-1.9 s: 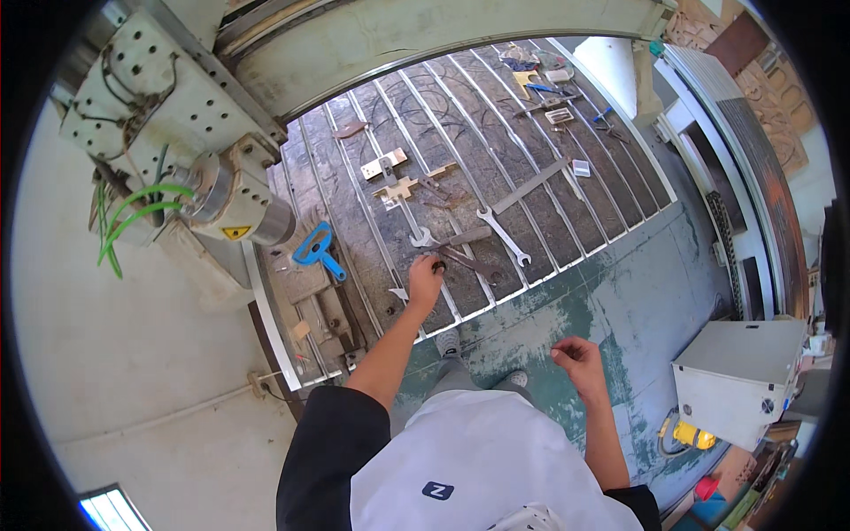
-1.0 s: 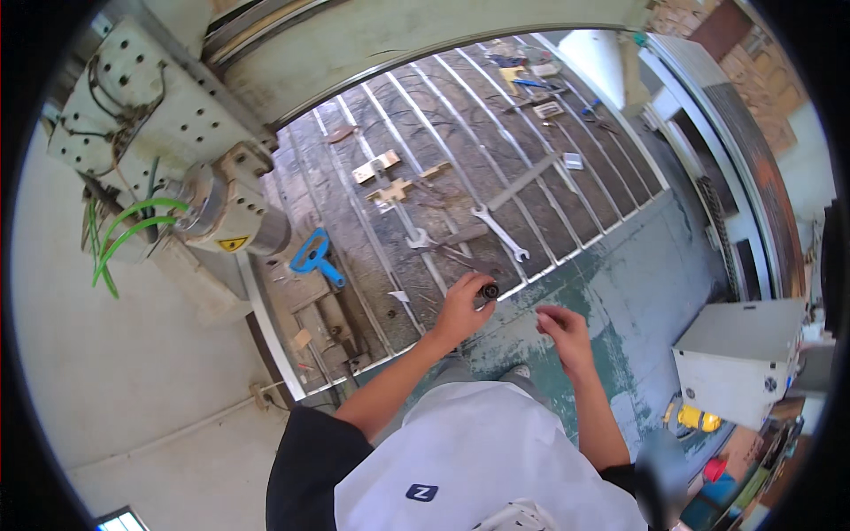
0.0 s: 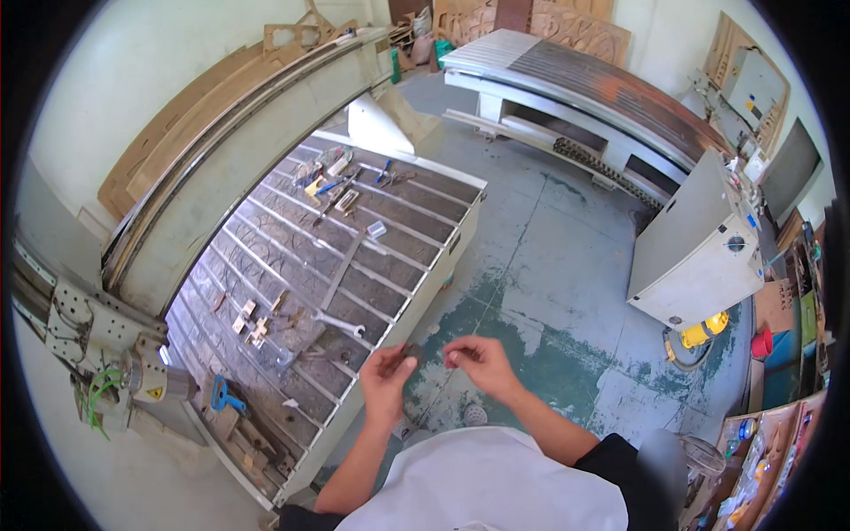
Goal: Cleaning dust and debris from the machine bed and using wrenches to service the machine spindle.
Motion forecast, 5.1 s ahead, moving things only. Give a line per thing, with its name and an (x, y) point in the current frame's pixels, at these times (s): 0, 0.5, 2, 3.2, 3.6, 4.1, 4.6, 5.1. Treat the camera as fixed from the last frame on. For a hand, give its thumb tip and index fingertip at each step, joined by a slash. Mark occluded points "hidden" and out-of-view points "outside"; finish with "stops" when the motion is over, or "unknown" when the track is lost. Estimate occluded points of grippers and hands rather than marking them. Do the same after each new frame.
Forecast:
dark collet nut: (401, 357) (448, 348) (226, 401) hidden hidden hidden hidden hidden
small router bit: (449, 356) (459, 352) (230, 393) hidden hidden hidden hidden hidden
left hand: (416, 360)/(407, 347) (436, 346)/(441, 343) (234, 397)/(230, 398) (205, 389)/(188, 393) (208, 387)/(192, 386) stops
right hand: (453, 354)/(448, 349) (469, 360)/(466, 353) (237, 394)/(233, 389) (209, 390)/(206, 383) stops

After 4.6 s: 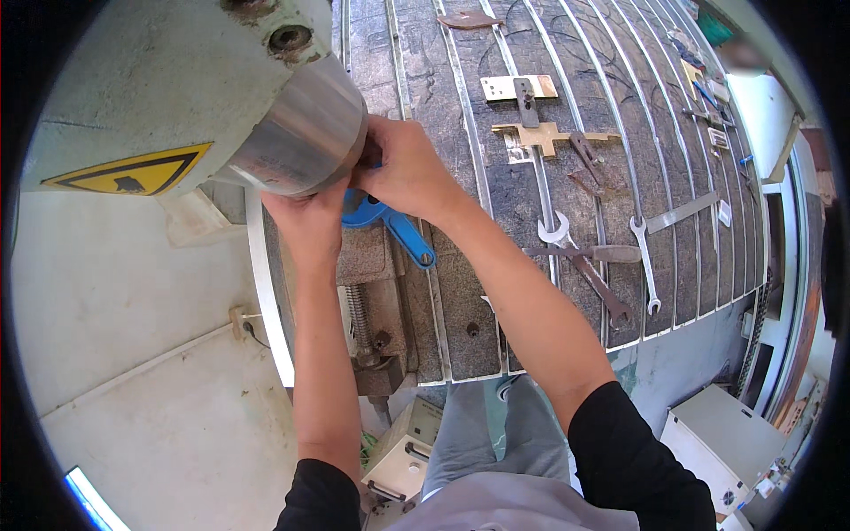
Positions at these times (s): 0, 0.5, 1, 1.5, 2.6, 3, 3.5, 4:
shiny silver wrench: (645, 265) (645, 265) (645, 265) (645, 265) (645, 265) (645, 265) (638, 251) (617, 246)
left hand: (343, 167)/(306, 139) (343, 168)/(301, 136) (352, 169)/(312, 139) (340, 172)/(308, 147) (320, 164)/(303, 140) (325, 173)/(304, 145) (341, 172)/(314, 146) (341, 169)/(321, 145)
right hand: (346, 173)/(346, 147) (346, 171)/(346, 146) (350, 166)/(343, 146) (350, 170)/(344, 150) (342, 185)/(333, 152) (403, 175)/(407, 132) (636, 287)/(644, 277) (619, 291)/(617, 286)

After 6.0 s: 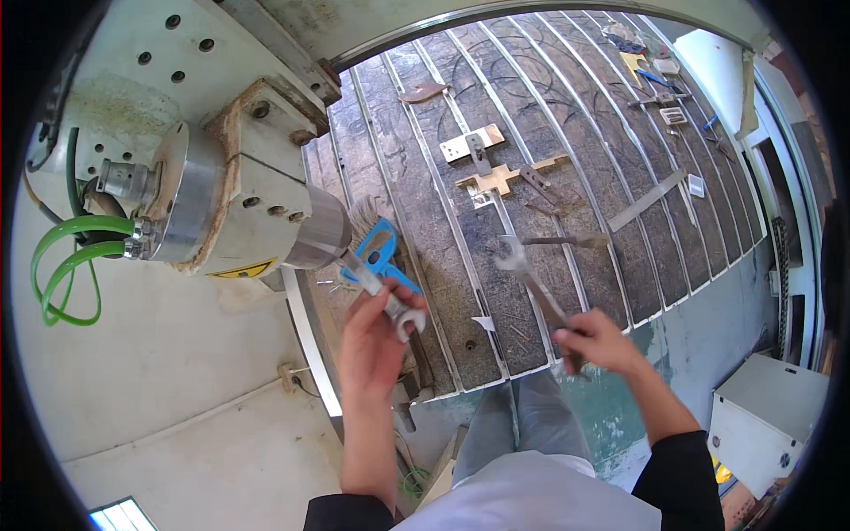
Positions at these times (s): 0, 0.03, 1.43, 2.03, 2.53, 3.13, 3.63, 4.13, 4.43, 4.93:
shiny silver wrench: (379, 291) (387, 280) (332, 297) (404, 234) (393, 216) (394, 238) (378, 261) (385, 258) (408, 283) (530, 295)
large rusty wrench: (543, 296) (531, 304) (427, 264) (397, 293) (375, 314) hidden hidden hidden (474, 316) (552, 281)
left hand: (380, 288)/(390, 285) (388, 282)/(399, 276) (322, 290)/(337, 326) (383, 233)/(423, 226) (374, 238)/(415, 241) (358, 267)/(396, 296) (348, 281)/(375, 323) (345, 273)/(380, 310) (395, 290)/(433, 310) (542, 321)/(516, 310)
right hand: (557, 338)/(566, 350) (544, 339)/(552, 352) (441, 272)/(448, 290) (394, 342)/(393, 337) (387, 335)/(378, 345) (373, 328)/(365, 347) (396, 330)/(384, 353) (395, 330)/(402, 359) (503, 341)/(515, 363) (559, 293)/(566, 280)

